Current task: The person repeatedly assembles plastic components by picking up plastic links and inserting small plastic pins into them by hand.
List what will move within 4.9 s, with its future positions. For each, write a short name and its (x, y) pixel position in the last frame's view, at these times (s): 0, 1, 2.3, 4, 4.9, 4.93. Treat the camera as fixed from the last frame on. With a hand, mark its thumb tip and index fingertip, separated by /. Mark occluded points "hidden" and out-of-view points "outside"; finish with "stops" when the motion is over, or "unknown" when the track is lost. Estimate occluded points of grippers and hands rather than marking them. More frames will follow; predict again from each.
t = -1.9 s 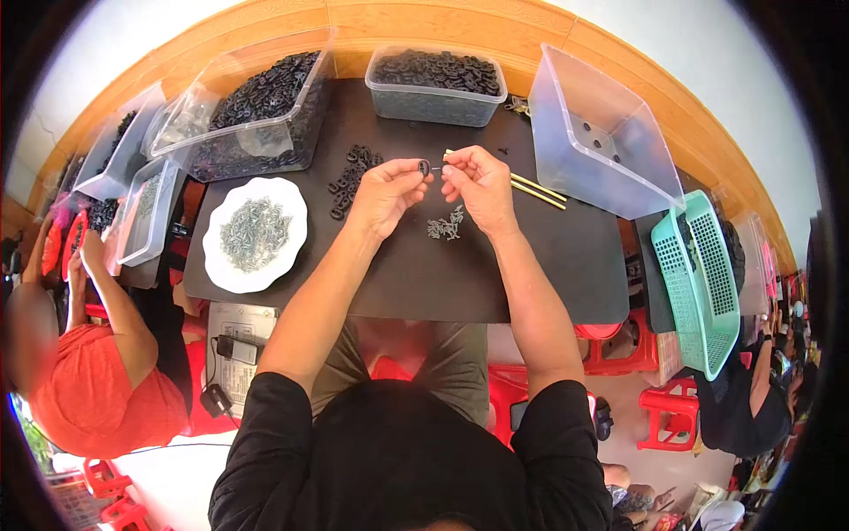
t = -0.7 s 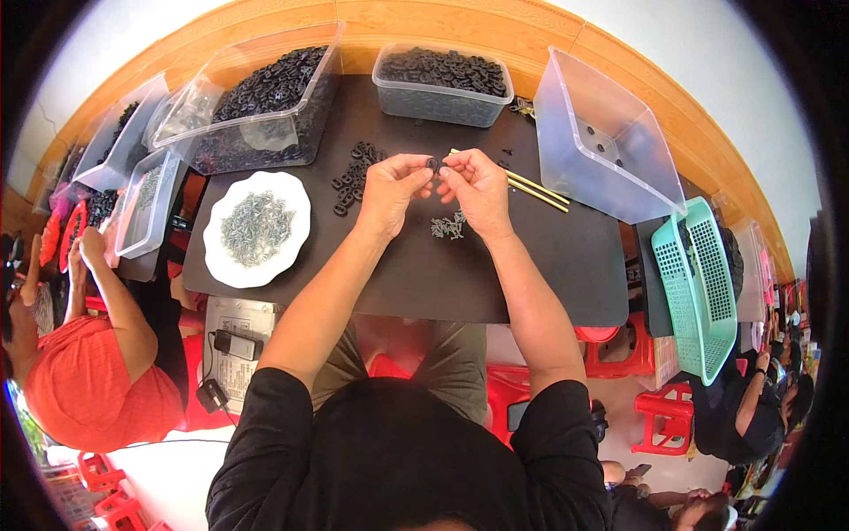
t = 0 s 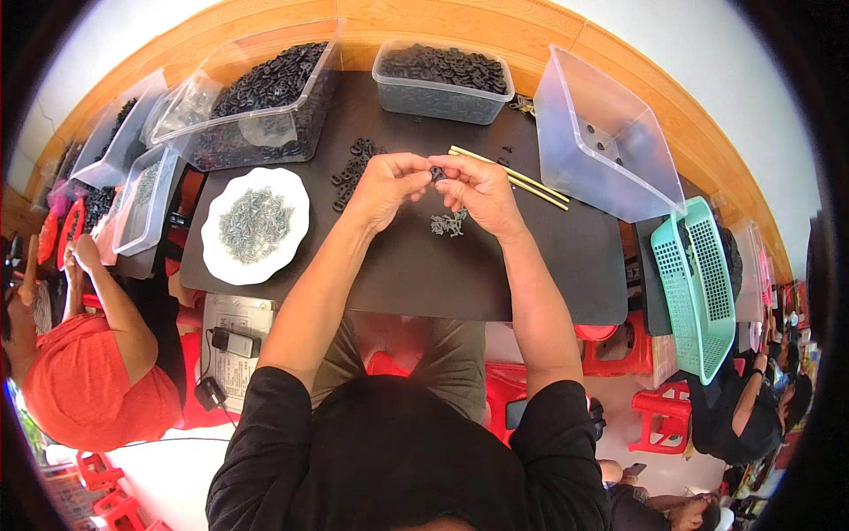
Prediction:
left hand: (429, 174)/(431, 170) (430, 174)/(431, 171) (427, 168)/(428, 172) (409, 165)/(408, 172) (402, 159)/(399, 160) (394, 155)/(392, 156)
right hand: (440, 186)/(433, 162) (438, 191)/(432, 168) (442, 184)/(437, 159) (531, 154)/(526, 150) (472, 164)/(469, 160) (463, 169)/(460, 164)

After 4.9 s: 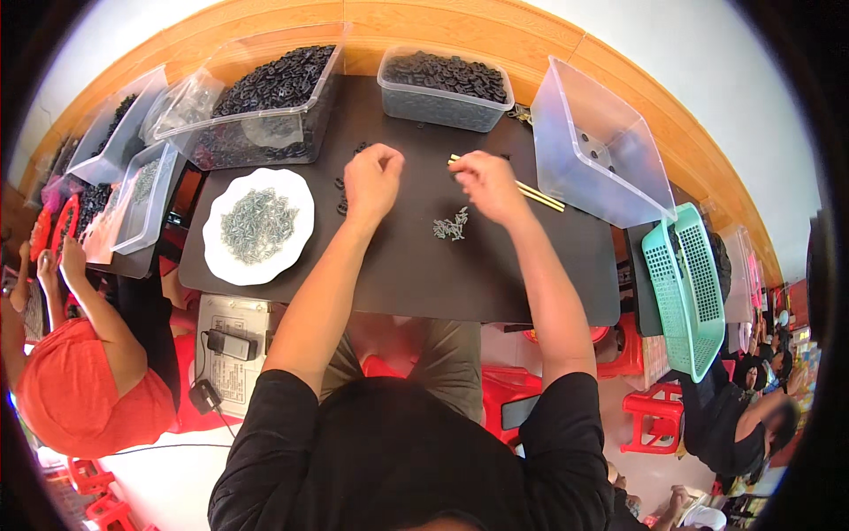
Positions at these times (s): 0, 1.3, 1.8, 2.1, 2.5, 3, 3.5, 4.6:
black plastic link: hidden (467, 162) (484, 154) (460, 167) (437, 164) (501, 149) (500, 148) (450, 172)
left hand: (396, 161)/(394, 162) (406, 146)/(410, 137) (416, 152)/(415, 149) (413, 176)/(412, 174) (418, 173)/(414, 171) (450, 168)/(450, 165) (455, 176)/(454, 171) (440, 173)/(443, 177)
right hand: (463, 175)/(459, 170) (468, 163)/(465, 156) (486, 156)/(480, 145) (462, 170)/(456, 163) (445, 171)/(441, 164) (502, 148)/(498, 152) (500, 148)/(498, 153) (449, 175)/(455, 182)

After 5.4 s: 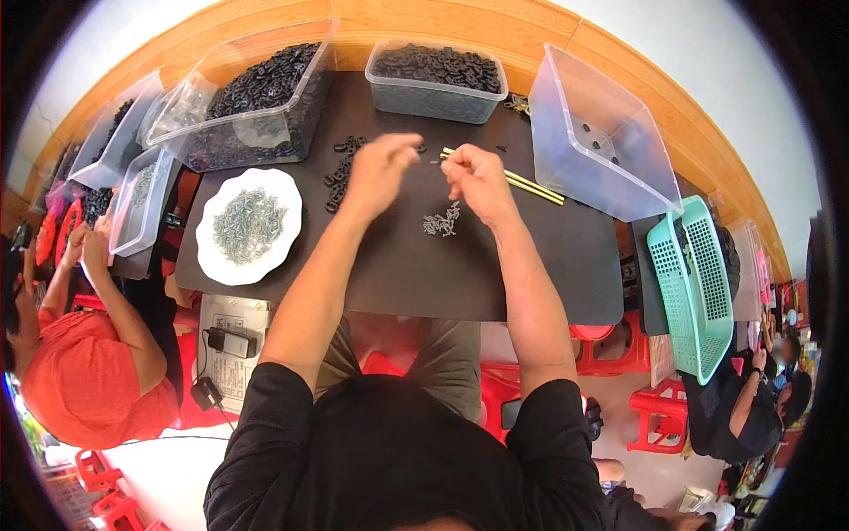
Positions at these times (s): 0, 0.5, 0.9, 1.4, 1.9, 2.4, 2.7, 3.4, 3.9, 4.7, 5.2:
black plastic link: (447, 159) (463, 148) (464, 151) (465, 148) (444, 155) (440, 158) (437, 158) (435, 179) (433, 191) hidden hidden
black plastic link: (422, 149) (422, 149) (422, 149) (432, 143) (425, 154) (432, 157) (430, 156) (429, 178) (428, 191) hidden hidden
small grey pin: (436, 162) (454, 147) (456, 148) (456, 146) (436, 157) hidden hidden hidden hidden hidden hidden
left hand: (408, 153)/(412, 145) (383, 176)/(382, 170) (406, 162)/(406, 156) (427, 148)/(429, 150) (415, 159)/(421, 160) (421, 160)/(427, 165) (425, 161)/(428, 168) (430, 180)/(419, 193) (429, 191)/(418, 202) (400, 184)/(396, 177) (412, 184)/(411, 169)
right hand: (443, 167)/(448, 172) (467, 150)/(467, 158) (467, 150)/(468, 158) (466, 150)/(467, 157) (447, 161)/(445, 165) (442, 162)/(443, 167) (438, 167)/(441, 169) (433, 195)/(426, 173) (428, 199)/(431, 190) (609, 126)/(610, 110) (442, 159)/(441, 154)

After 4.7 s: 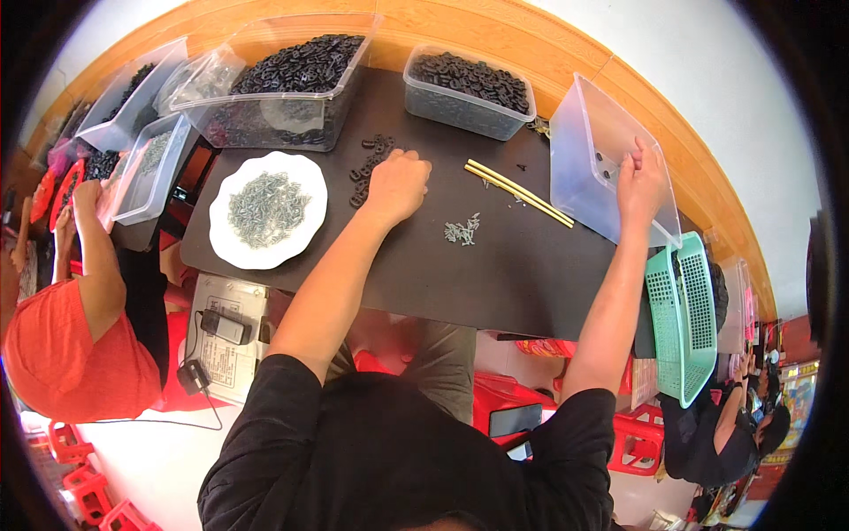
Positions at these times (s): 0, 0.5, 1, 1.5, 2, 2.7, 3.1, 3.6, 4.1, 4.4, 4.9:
black plastic link: hidden hidden (468, 179) (513, 164) (492, 168) (484, 172) (489, 175) (491, 172) hidden hidden hidden
left hand: (421, 189)/(419, 181) (434, 190)/(434, 176) (465, 180)/(465, 171) (471, 214)/(468, 210) (457, 205)/(456, 202) (454, 217)/(456, 213) (470, 219)/(472, 214) (465, 196)/(463, 198) (467, 193)/(464, 194) (468, 194)/(467, 191) (463, 190)/(461, 194)
right hand: (625, 159)/(628, 145) (470, 171)/(469, 166) (476, 175)/(472, 174) (520, 157)/(519, 160) (493, 169)/(495, 169) (483, 179)/(484, 178) (491, 176)/(493, 174) (489, 181)/(488, 179) (475, 193)/(474, 196) (475, 195)/(473, 196) (475, 201)/(473, 199)

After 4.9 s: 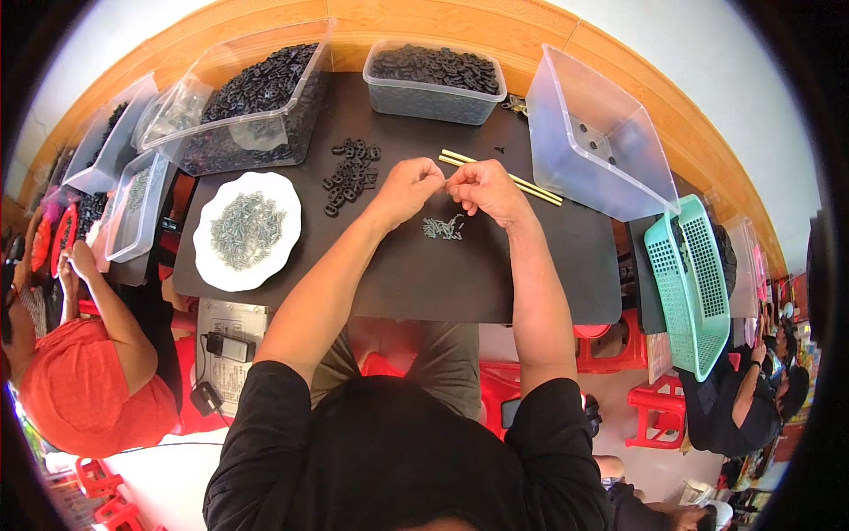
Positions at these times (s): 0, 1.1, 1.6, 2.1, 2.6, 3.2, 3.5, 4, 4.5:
black plastic link: hidden (446, 167) (463, 170) (452, 165) (439, 160) (439, 158) (439, 162) (441, 158) (446, 155)
small grey pin: (446, 186) (442, 168) hidden hidden hidden hidden hidden hidden hidden
left hand: (439, 182)/(438, 187) (437, 169)/(439, 174) (412, 151)/(415, 155) (407, 147)/(409, 151) (422, 151)/(426, 157) (429, 154)/(432, 159) (431, 156)/(434, 158) (429, 158)/(435, 157) (439, 160)/(439, 158)
right hand: (453, 191)/(450, 190) (452, 173)/(450, 170) (464, 167)/(461, 162) (430, 181)/(435, 176) (446, 165)/(446, 162) (449, 161)/(448, 154) (444, 167)/(444, 166) (445, 160)/(447, 165) (450, 158)/(454, 165)

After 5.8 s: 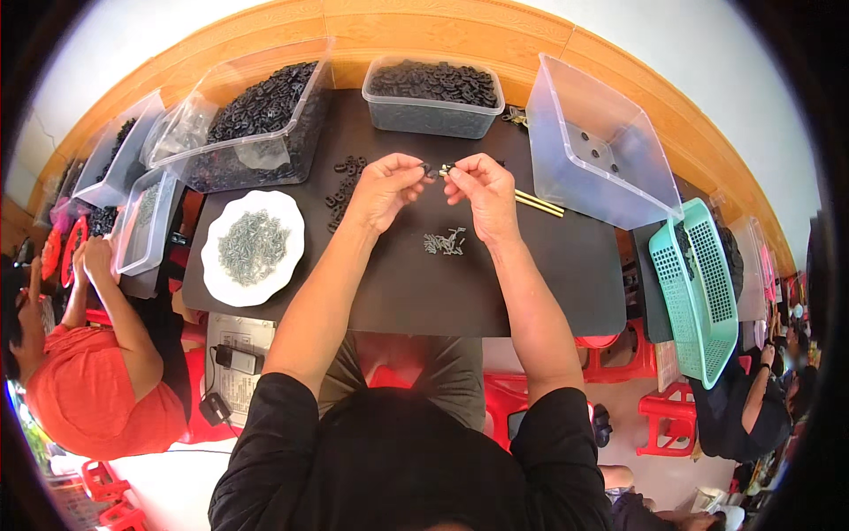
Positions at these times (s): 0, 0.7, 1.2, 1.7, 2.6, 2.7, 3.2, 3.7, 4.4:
black plastic link: (447, 169) (444, 168) (444, 169) (442, 172) (438, 208) (437, 212) (437, 214) (561, 133) hidden
black plastic link: (426, 167) (429, 168) (434, 170) (435, 171) (435, 208) (433, 213) (434, 214) (558, 133) hidden
left hand: (419, 170)/(418, 166) (422, 174)/(422, 169) (427, 177)/(428, 174) (434, 177)/(430, 177) (432, 213)/(427, 213) (431, 218)/(427, 216) (432, 223)/(426, 220) (442, 204)/(438, 203) (446, 224)/(442, 216)
right hand: (453, 172)/(452, 171) (449, 172)/(451, 173) (447, 172)/(452, 175) (445, 175)/(450, 179) (439, 223)/(430, 203) (438, 227)/(428, 208) (436, 228)/(431, 215) (559, 142)/(554, 127) (472, 190)/(472, 188)

